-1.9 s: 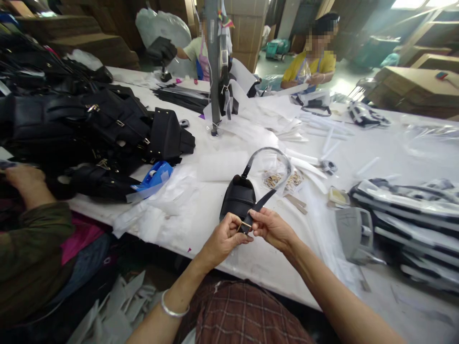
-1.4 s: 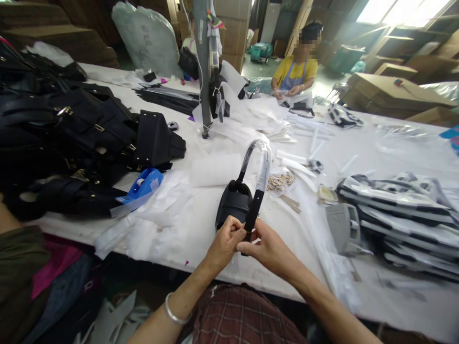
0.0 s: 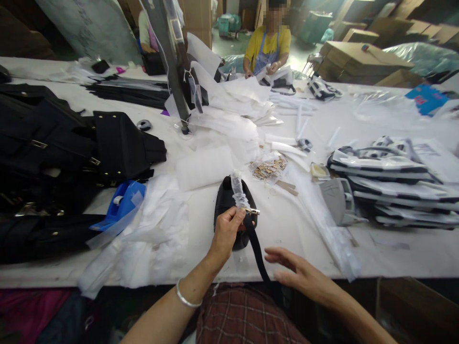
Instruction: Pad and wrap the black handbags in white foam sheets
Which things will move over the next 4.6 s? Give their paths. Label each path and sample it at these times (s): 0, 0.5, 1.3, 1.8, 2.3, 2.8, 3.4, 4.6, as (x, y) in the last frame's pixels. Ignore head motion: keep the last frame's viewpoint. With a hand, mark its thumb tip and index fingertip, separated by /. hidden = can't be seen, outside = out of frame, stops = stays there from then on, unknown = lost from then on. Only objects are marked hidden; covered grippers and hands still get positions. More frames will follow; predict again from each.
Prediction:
small black handbag with plastic-sleeved strap: (232, 208) (231, 208) (232, 208) (229, 207) (227, 206) (228, 206) (230, 206) (222, 212)
left hand: (244, 208)/(247, 216) (244, 219)/(252, 215) (247, 223)/(251, 224) (250, 231)/(249, 227) (246, 228)/(246, 227) (248, 227)/(251, 227) (234, 214)/(235, 215) (248, 236)/(245, 221)
right hand: (276, 278)/(266, 257) (257, 225)/(250, 234) (258, 233)/(260, 238) (254, 234)/(255, 240) (250, 231)/(255, 231) (251, 212)/(242, 206) (248, 223)/(248, 218) (268, 221)/(269, 212)

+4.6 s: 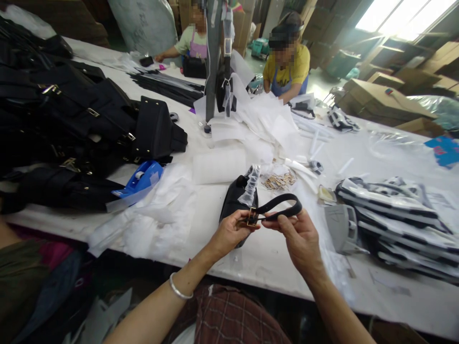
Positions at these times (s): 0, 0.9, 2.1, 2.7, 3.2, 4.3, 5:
left hand: (257, 228)/(255, 216) (257, 230)/(253, 222) (252, 232)/(251, 227) (251, 236)/(252, 230) (249, 236)/(250, 228) (239, 240)/(242, 242) (236, 266)/(228, 260)
right hand: (281, 215)/(281, 210) (265, 223)/(265, 215) (264, 225)/(264, 208) (254, 224)/(251, 220) (250, 225)/(245, 220) (253, 214)/(251, 224) (253, 207)/(252, 219)

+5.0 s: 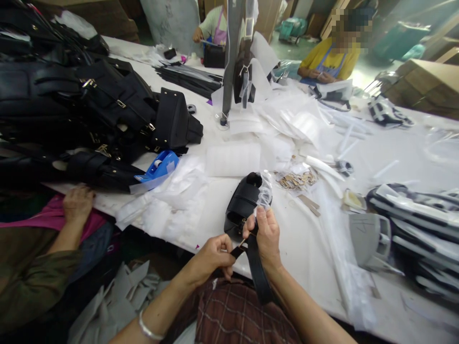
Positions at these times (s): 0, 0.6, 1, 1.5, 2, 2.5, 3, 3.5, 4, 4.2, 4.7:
left hand: (238, 261)/(231, 253) (196, 243)/(195, 240) (199, 256)/(200, 242) (247, 257)/(250, 243) (244, 258)/(244, 242) (246, 256)/(245, 241) (241, 243)/(242, 235) (242, 231)/(244, 236) (245, 225)/(247, 228) (248, 233)/(248, 226) (247, 230)/(245, 223)
right hand: (260, 204)/(258, 217) (276, 200)/(270, 213) (269, 201)/(267, 210) (261, 207)/(257, 204) (267, 202)/(256, 201) (251, 226)/(254, 240) (249, 232)/(252, 233) (244, 238)/(253, 250) (243, 240)/(252, 250) (245, 238)/(255, 240) (249, 233)/(251, 232)

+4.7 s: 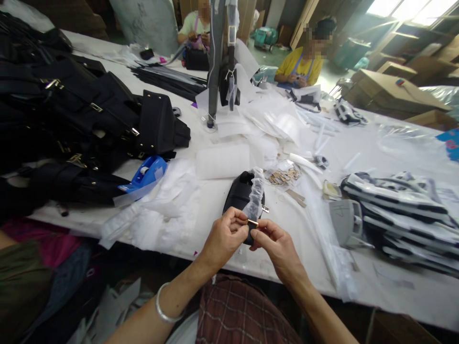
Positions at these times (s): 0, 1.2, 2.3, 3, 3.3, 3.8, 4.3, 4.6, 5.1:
small black handbag with plastic-sleeved strap: (240, 197) (239, 197) (241, 195) (241, 191) (242, 193) (235, 197) (235, 196) (235, 195) (229, 201)
left hand: (249, 227)/(246, 222) (259, 240)/(258, 224) (262, 229)/(262, 229) (257, 227)/(258, 222) (242, 223)/(241, 215) (238, 235)/(238, 240) (240, 228)/(237, 232) (250, 247)/(254, 253) (251, 249)/(253, 263)
right hand: (251, 230)/(252, 230) (268, 244)/(267, 245) (266, 235)/(265, 242) (262, 224)/(260, 217) (266, 200)/(259, 201) (260, 189)/(257, 194) (246, 201)/(243, 203) (251, 192)/(247, 195) (243, 275)/(231, 245)

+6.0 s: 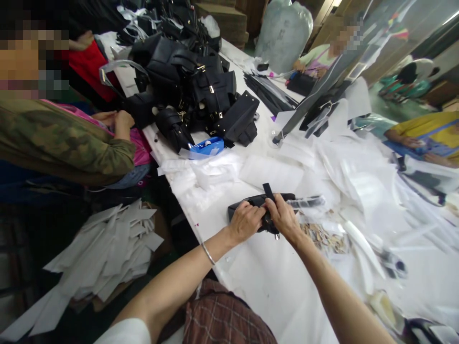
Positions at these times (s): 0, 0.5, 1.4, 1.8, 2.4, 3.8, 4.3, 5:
small black handbag with plastic-sleeved strap: (261, 210) (258, 211) (253, 209) (252, 210) (255, 215) (261, 223) stops
left hand: (264, 218)/(266, 212) (250, 221)/(249, 214) (237, 220)/(235, 222) (236, 225)/(236, 232) (246, 231)/(244, 238) (254, 217)/(252, 213) (254, 219)/(254, 213) (254, 217)/(252, 218)
right hand: (267, 199)/(267, 202) (261, 197)/(264, 204) (237, 232)/(234, 218) (242, 242)/(236, 233) (252, 243)/(247, 238) (260, 216)/(257, 217) (257, 217)/(253, 218) (253, 214)/(256, 217)

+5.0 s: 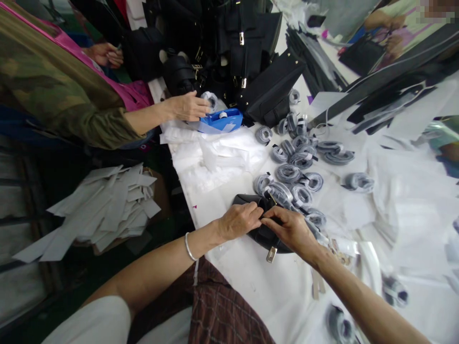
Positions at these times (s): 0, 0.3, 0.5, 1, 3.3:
left hand: (263, 219)/(259, 218) (265, 219)/(259, 216) (266, 222)/(262, 217) (249, 216)/(252, 210) unknown
right hand: (264, 218)/(265, 222) (264, 216)/(271, 215) (269, 219)/(276, 223) (260, 211)/(264, 213) (319, 204)/(319, 202)

